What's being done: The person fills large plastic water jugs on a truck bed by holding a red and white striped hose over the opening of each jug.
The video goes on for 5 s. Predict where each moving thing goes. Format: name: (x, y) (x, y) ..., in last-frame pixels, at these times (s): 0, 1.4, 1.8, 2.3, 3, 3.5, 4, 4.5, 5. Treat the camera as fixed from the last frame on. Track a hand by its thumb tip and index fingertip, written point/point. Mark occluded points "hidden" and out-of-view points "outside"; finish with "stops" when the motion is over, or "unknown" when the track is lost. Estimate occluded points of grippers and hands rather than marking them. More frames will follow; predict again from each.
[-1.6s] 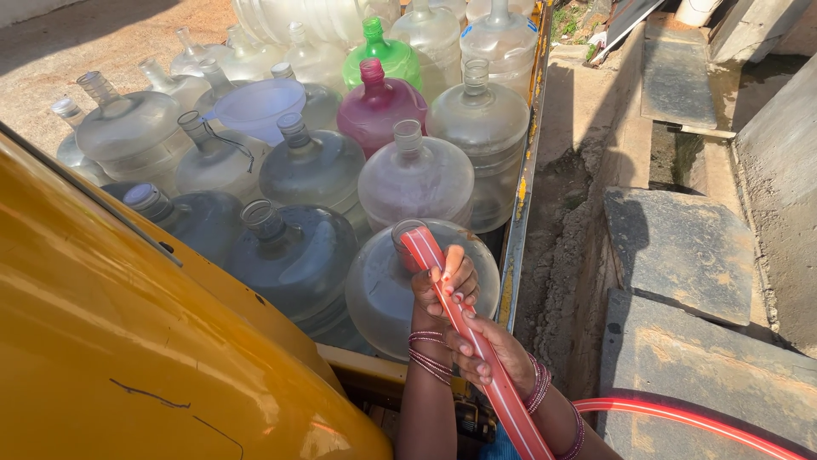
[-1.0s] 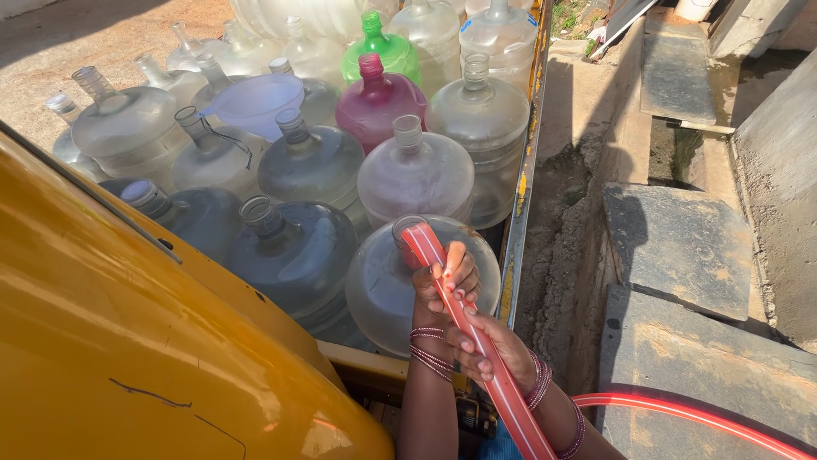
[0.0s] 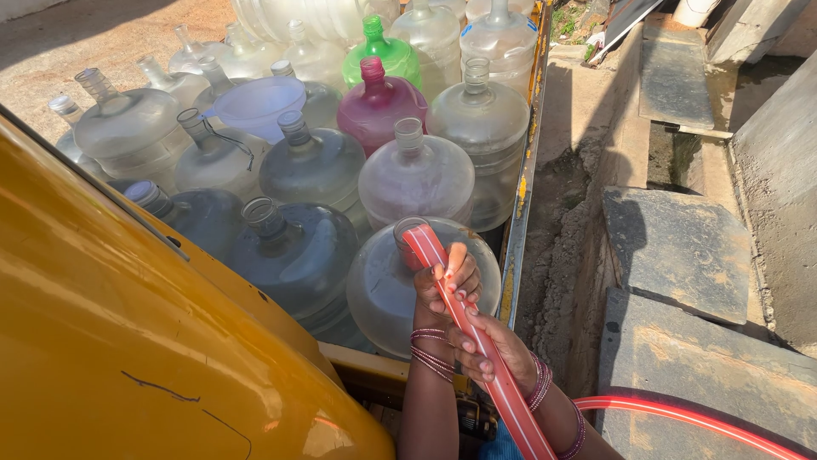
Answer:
right hand: (473, 309)/(436, 308) (472, 310)/(456, 322) (469, 311)/(453, 325) (471, 308)/(453, 300) stops

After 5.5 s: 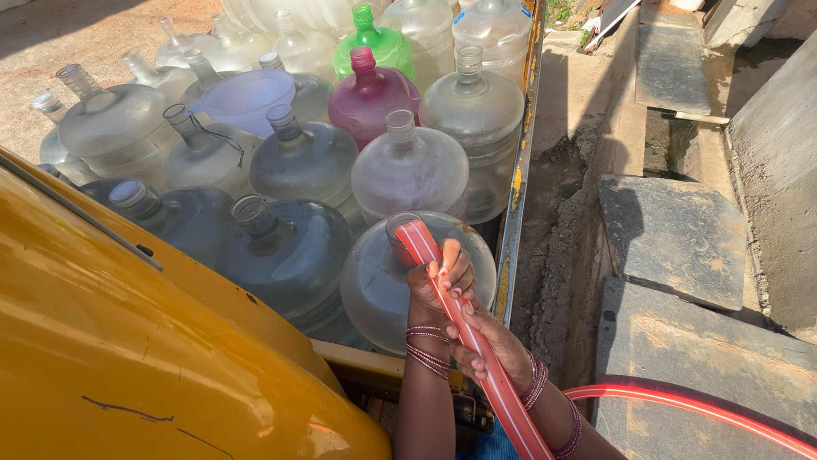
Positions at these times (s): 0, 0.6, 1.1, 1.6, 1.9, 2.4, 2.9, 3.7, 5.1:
red and white striped hose: (474, 339) (474, 340) (475, 341) (476, 340) (477, 340) (476, 339) (484, 335) (497, 333) (484, 339)

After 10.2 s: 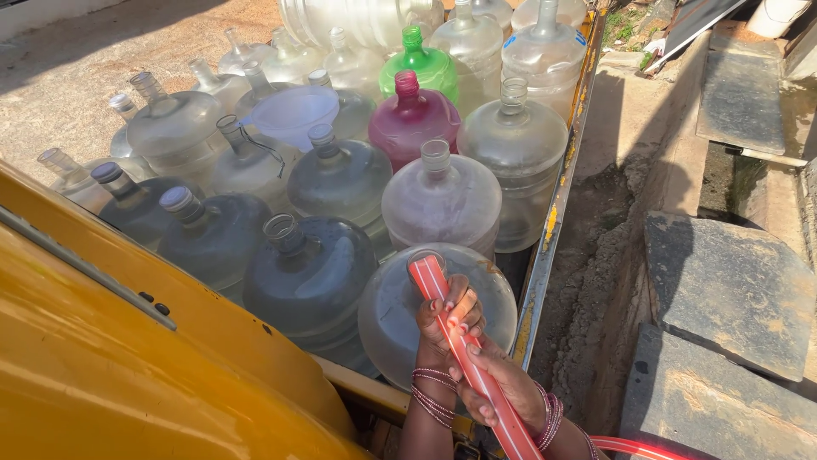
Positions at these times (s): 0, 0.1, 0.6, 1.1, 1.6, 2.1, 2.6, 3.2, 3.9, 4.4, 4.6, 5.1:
right hand: (474, 343)/(455, 330) (474, 344)/(456, 332) (476, 344)/(457, 332) (476, 349)/(459, 336) (474, 348)/(459, 335) (475, 346)/(458, 335) (481, 346)/(462, 347) (480, 345)/(463, 348) (482, 345)/(463, 339) stops

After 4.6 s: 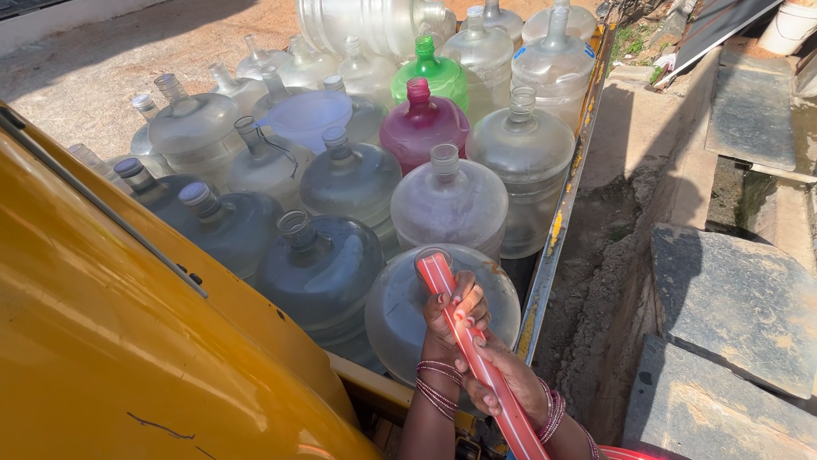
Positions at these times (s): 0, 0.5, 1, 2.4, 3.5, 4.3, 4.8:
red and white striped hose: (484, 372) (484, 371) (484, 369) (485, 367) (502, 357) (519, 361) (531, 359)
left hand: (440, 296)/(452, 301) (441, 298)/(454, 301) (441, 295)/(453, 301) (439, 292)/(451, 298) (456, 288)/(467, 291) (468, 288)/(478, 287) (488, 278)/(486, 276)
right hand: (482, 338)/(463, 323) (482, 337)/(464, 325) (482, 336)/(464, 327) (479, 335)/(463, 323) (501, 324)/(477, 323) (514, 327)/(488, 321) (520, 315)/(490, 323)

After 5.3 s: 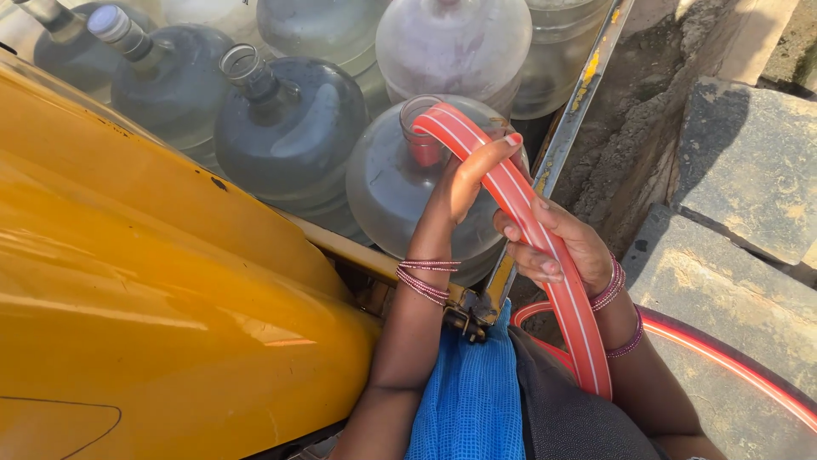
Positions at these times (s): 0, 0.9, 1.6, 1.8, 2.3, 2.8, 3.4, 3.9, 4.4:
red and white striped hose: (546, 243) (504, 266) (496, 273) (497, 275) (503, 263) (510, 262) (512, 262) (509, 264) (507, 268)
left hand: (511, 140)/(514, 167) (469, 176)/(474, 183) (460, 183)/(469, 192) (459, 186)/(470, 193) (477, 172)/(475, 185) (485, 164)/(480, 177) (487, 166)/(488, 170) (471, 178)/(481, 186) (467, 181)/(481, 187)
right hand: (544, 196)/(496, 194) (498, 228)/(472, 210) (489, 234)/(468, 210) (489, 233)/(468, 210) (498, 232)/(473, 215) (507, 223)/(475, 204) (511, 224)/(477, 204) (503, 228)/(477, 208) (504, 232)/(478, 208)

